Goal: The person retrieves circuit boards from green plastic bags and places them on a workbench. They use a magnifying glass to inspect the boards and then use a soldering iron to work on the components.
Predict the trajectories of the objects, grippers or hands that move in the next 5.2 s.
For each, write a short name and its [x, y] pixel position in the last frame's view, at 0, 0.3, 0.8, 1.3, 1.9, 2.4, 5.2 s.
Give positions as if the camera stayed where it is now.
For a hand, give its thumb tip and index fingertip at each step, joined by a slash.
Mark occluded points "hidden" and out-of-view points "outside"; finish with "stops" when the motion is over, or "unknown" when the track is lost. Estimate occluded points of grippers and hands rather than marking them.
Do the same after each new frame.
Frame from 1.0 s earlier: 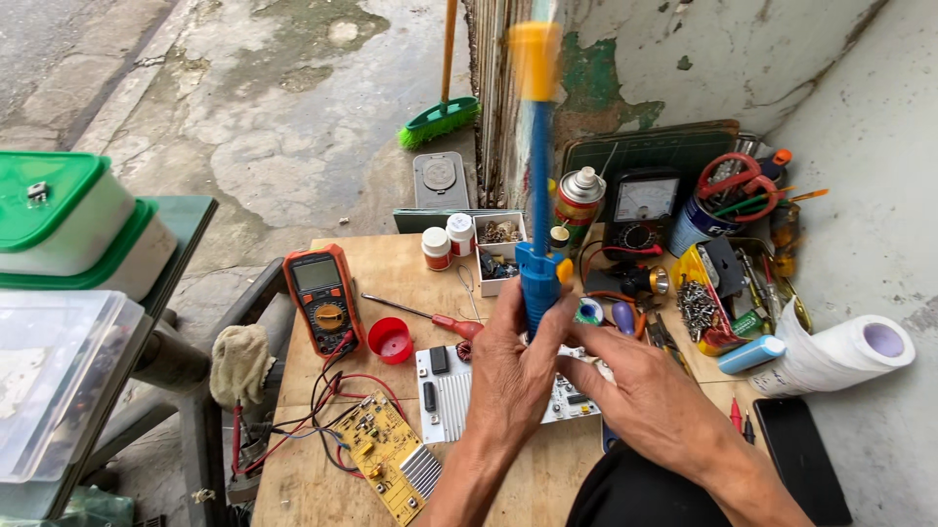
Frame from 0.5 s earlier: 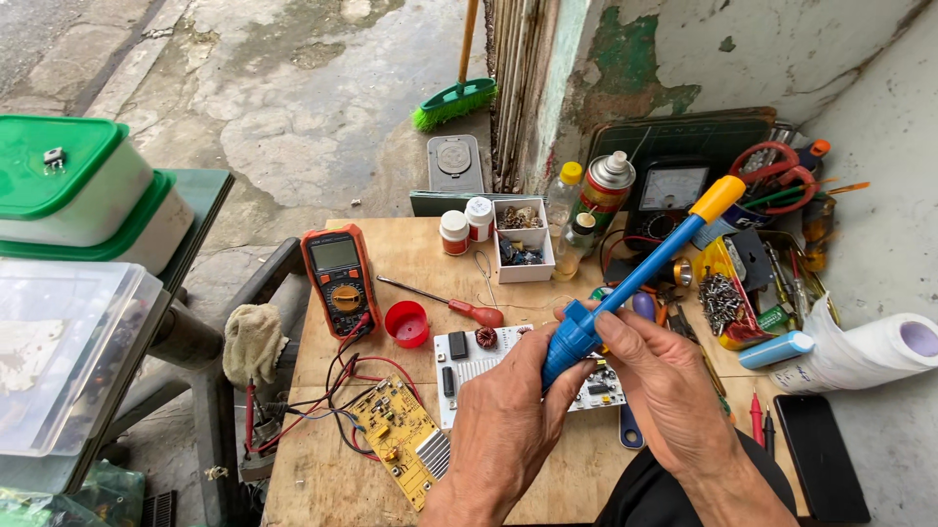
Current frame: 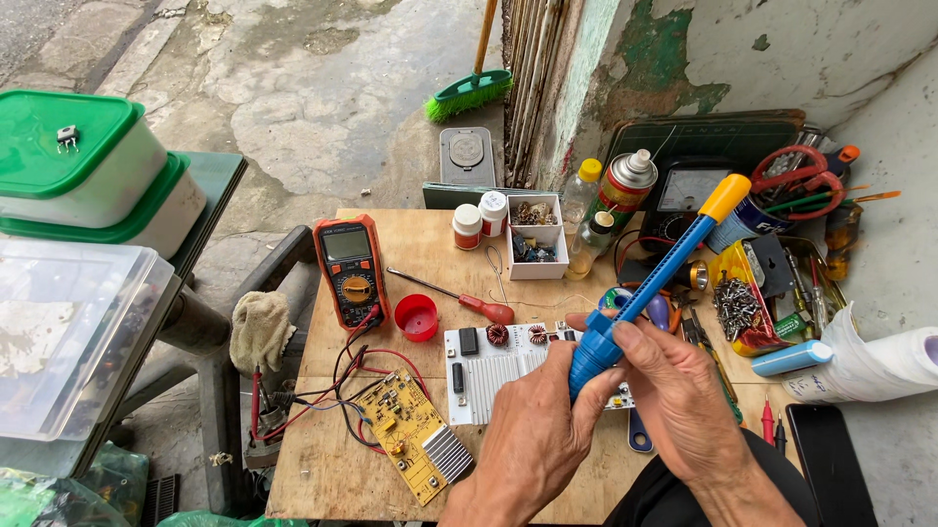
blue desoldering pump plunger with yellow cap: [670, 265] [680, 269] [683, 270] [785, 264] [815, 290] [771, 285] [657, 281]
blue desoldering pump barrel: [582, 375] [587, 388] [580, 384] [566, 386] [566, 418] [555, 446] [529, 212]
left hand: [616, 382]/[586, 386] [630, 394]/[609, 392] [620, 384]/[592, 410] [593, 406]/[575, 390] [598, 438]/[581, 409] [588, 457]/[568, 417] [531, 182]/[506, 174]
right hand: [626, 336]/[590, 327] [648, 339]/[615, 328] [647, 329]/[618, 315] [737, 297]/[713, 288] [764, 317]/[740, 307] [727, 320]/[712, 315] [616, 332]/[593, 336]

